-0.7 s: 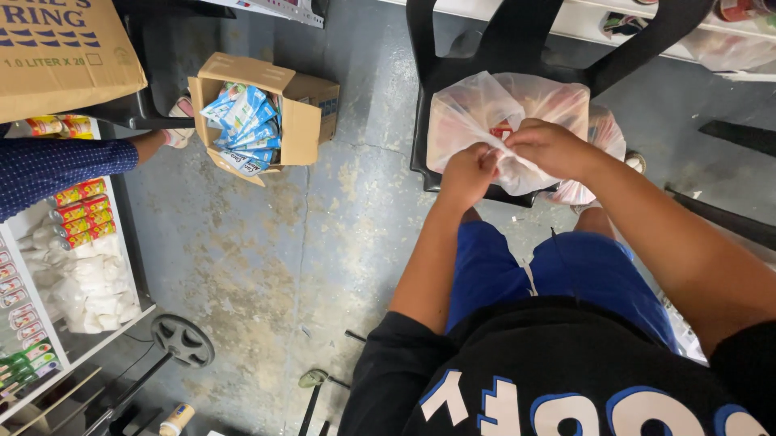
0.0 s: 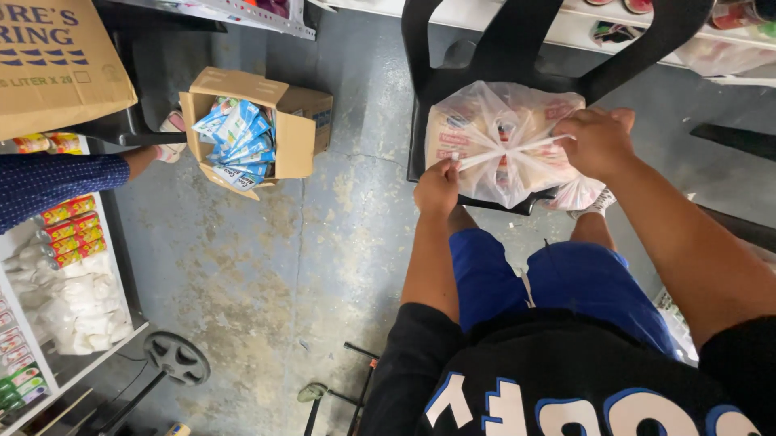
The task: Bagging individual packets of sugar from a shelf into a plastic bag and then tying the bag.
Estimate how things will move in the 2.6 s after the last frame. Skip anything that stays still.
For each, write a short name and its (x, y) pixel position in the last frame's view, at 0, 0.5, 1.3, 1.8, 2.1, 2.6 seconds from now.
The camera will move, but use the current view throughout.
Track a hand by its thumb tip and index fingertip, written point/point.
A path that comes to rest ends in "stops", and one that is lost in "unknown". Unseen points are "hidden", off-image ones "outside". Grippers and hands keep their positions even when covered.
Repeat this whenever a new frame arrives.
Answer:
large translucent plastic bag of packets: (504, 142) (519, 134) (531, 143) (568, 232) (621, 264) (666, 263)
left hand: (457, 163)/(453, 166) (515, 153)/(505, 155) (465, 201)/(463, 192) (510, 210)/(494, 183) (569, 239)/(557, 206) (625, 252)/(639, 225)
right hand: (563, 146)/(562, 141) (516, 166)/(509, 146) (511, 164)/(516, 165) (574, 249)/(577, 253) (630, 291)/(625, 296) (673, 289)/(660, 298)

